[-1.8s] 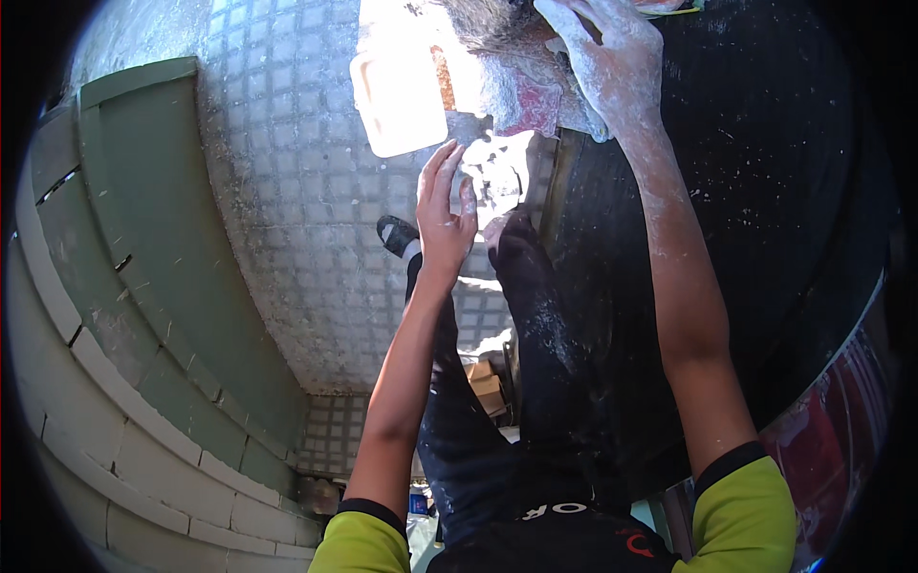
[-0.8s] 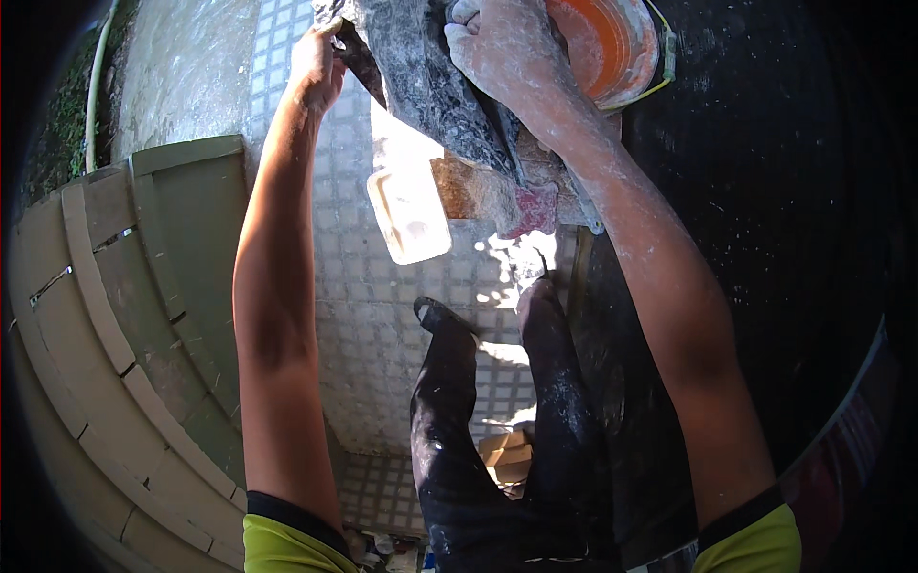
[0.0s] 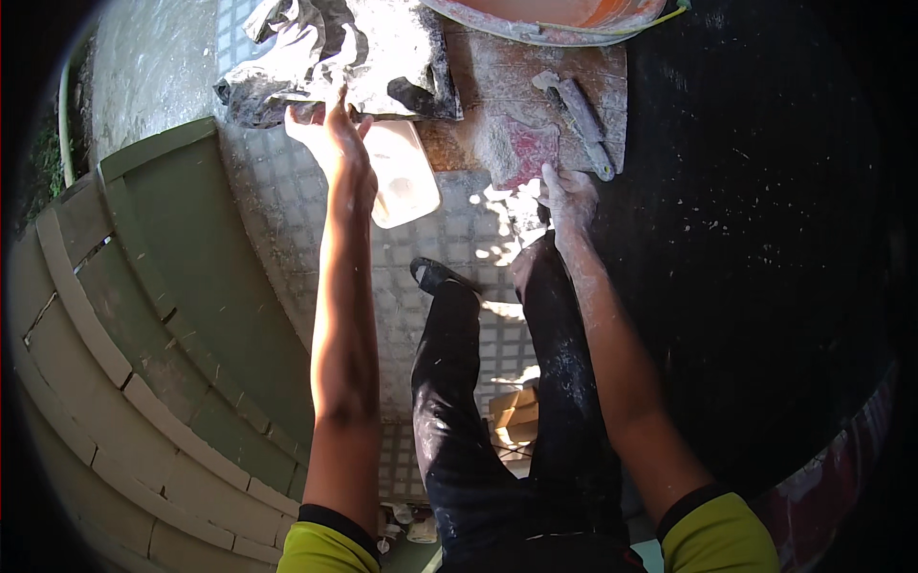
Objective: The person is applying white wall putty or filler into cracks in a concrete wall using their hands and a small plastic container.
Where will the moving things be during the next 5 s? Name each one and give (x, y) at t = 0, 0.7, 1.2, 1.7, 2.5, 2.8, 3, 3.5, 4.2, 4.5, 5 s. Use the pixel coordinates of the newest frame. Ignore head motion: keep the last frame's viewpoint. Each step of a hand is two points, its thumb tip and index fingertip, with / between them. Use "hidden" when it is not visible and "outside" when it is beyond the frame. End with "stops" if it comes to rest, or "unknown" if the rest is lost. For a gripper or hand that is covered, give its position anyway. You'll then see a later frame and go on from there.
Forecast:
flat red plastic scraper: (526, 152) (542, 152) (539, 149) (550, 148) (537, 147) (535, 143) (532, 145) (444, 140) (452, 140) (441, 146) (418, 157)
left hand: (345, 90)/(305, 104) (490, 164)/(472, 127) (502, 151)/(477, 116) (546, 162)/(518, 119) (519, 156)/(490, 114) (525, 161)/(494, 118) (520, 175)/(481, 124) (415, 282)/(376, 256) (400, 294)/(370, 271) stops
right hand: (550, 168)/(564, 173) (559, 175)/(560, 176) (549, 173)/(551, 175) (552, 172)/(553, 173) (548, 172)/(551, 170) (547, 170)/(548, 161) (549, 172)/(549, 161) (464, 157)/(461, 150) (472, 153)/(473, 147) (458, 157)/(461, 146) (447, 183)/(437, 154)

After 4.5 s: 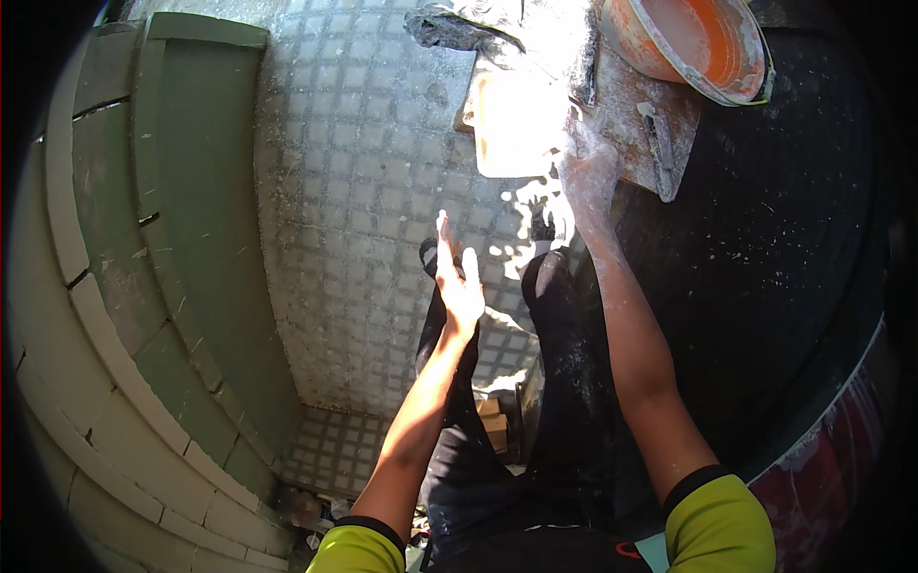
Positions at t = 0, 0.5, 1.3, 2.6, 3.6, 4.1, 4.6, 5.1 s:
white rectangular plastic container: (512, 126) (512, 126) (512, 126) (512, 126) (519, 123) (518, 173) (493, 194) (396, 258)
dusty black plastic bag: (519, 32) (519, 32) (519, 32) (519, 32) (519, 32) (519, 32) (519, 32) outside
flat red plastic scraper: (561, 122) (545, 122) (628, 122) (574, 164) (565, 125) (565, 164) (559, 194) (460, 228)
left hand: (468, 249)/(441, 218) (466, 250)/(437, 220) (538, 243)/(538, 214) (529, 225)/(529, 207) (476, 145)/(481, 133) (468, 197)/(470, 172) (442, 223)/(450, 177) (362, 307)/(373, 259)
right hand: (568, 137)/(569, 130) (557, 154)/(554, 127) (652, 137)/(657, 130) (600, 174)/(596, 169) (547, 134)/(549, 121) (559, 187)/(553, 194) (614, 277)/(595, 173) (520, 39)/(520, 22)

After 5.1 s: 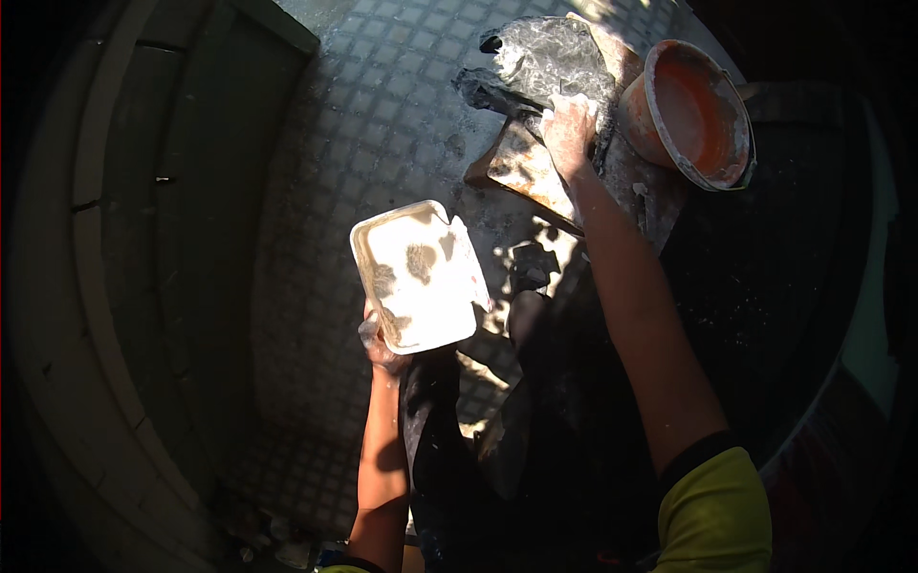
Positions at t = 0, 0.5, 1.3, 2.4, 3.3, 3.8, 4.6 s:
white rectangular plastic container: (413, 278) (386, 328) (374, 332) (328, 468) outside (186, 551) outside
dusty black plastic bag: (545, 74) (548, 172) (531, 155) (783, 423) hidden hidden hidden
flat red plastic scraper: (469, 265) (440, 321) (429, 322) (363, 357) (150, 564) outside outside
left hand: (369, 318)/(386, 278) (341, 368)/(355, 331) (331, 373)/(355, 347) (314, 507)/(318, 443) outside/(163, 536) (220, 572)/(179, 518) outside
right hand: (547, 113)/(551, 98) (586, 249)/(604, 215) (574, 184)/(580, 157) (588, 544)/(531, 426) (142, 568)/(129, 549) (166, 572)/(159, 570) outside

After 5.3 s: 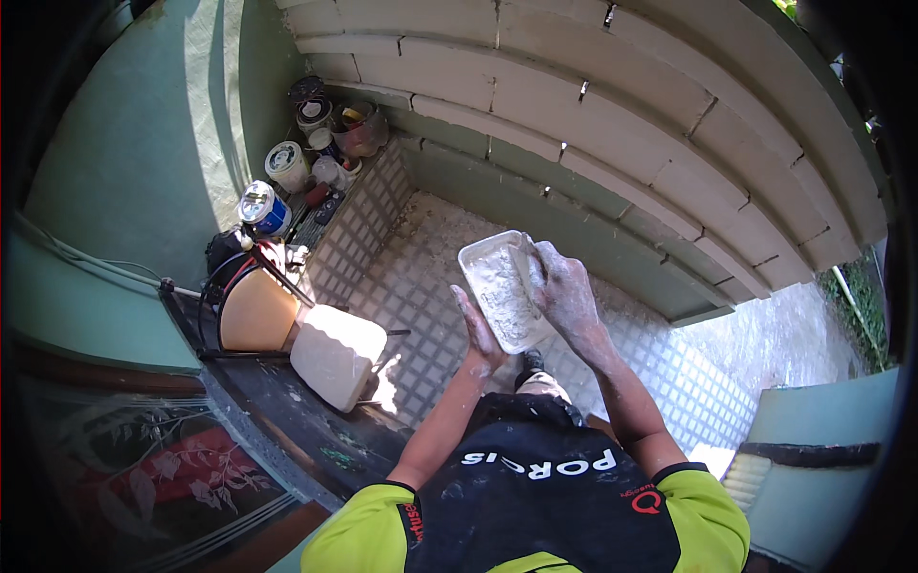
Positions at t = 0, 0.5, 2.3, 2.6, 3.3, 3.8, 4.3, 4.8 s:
white rectangular plastic container: (505, 291) (496, 283) (501, 279) (503, 279) (509, 278) (514, 273) (520, 276) (522, 276)
flat red plastic scraper: (528, 272) (521, 259) (534, 257) (514, 271) (517, 274) (531, 261) (526, 262) (547, 255)
left hand: (448, 288)/(503, 264) (441, 287)/(490, 258) (457, 277)/(500, 251) (460, 277)/(497, 252) (466, 280)/(498, 254) (470, 276)/(501, 247) (473, 277)/(511, 253) unknown
right hand: (533, 267)/(534, 254) (527, 254)/(527, 243) (538, 256)/(537, 242) (529, 263)/(527, 245) (533, 275)/(530, 245) (542, 263)/(540, 248) (537, 266)/(530, 242) (555, 248)/(553, 235)

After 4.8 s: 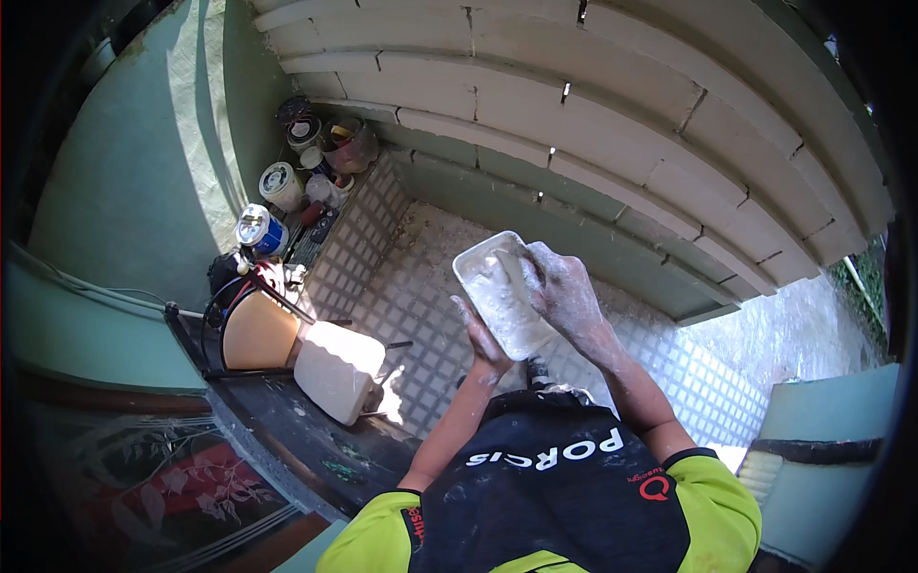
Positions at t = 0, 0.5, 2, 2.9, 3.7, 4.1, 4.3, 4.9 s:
flat red plastic scraper: (519, 278) (507, 281) (497, 287) (500, 289) (509, 282) (491, 287) (483, 297) (497, 287)
right hand: (527, 270)/(524, 256) (514, 285)/(510, 270) (509, 286)/(503, 265) (514, 284)/(511, 268) (519, 276)/(519, 263) (506, 283)/(500, 263) (501, 291)/(494, 268) (506, 283)/(501, 262)

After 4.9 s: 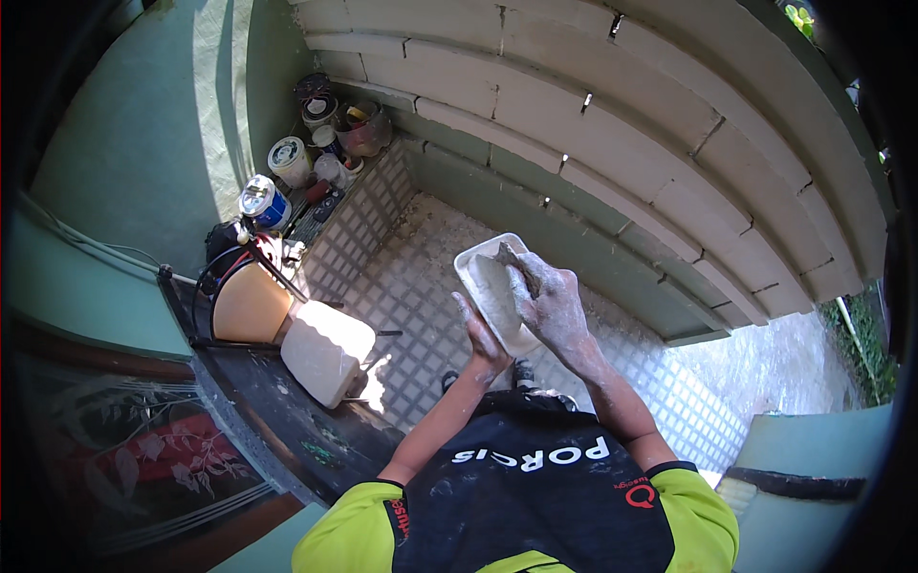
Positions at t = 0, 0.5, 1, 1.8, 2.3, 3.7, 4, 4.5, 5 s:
flat red plastic scraper: (503, 281) (524, 266) (493, 281) (535, 262) (535, 262) (538, 252) stops
right hand: (513, 278)/(511, 257) (537, 267)/(535, 248) (506, 317)/(495, 295) (544, 262)/(545, 249) (536, 269)/(544, 247) (532, 266)/(555, 240) (547, 247)/(560, 234) (528, 262)/(557, 250) (524, 264)/(559, 239)

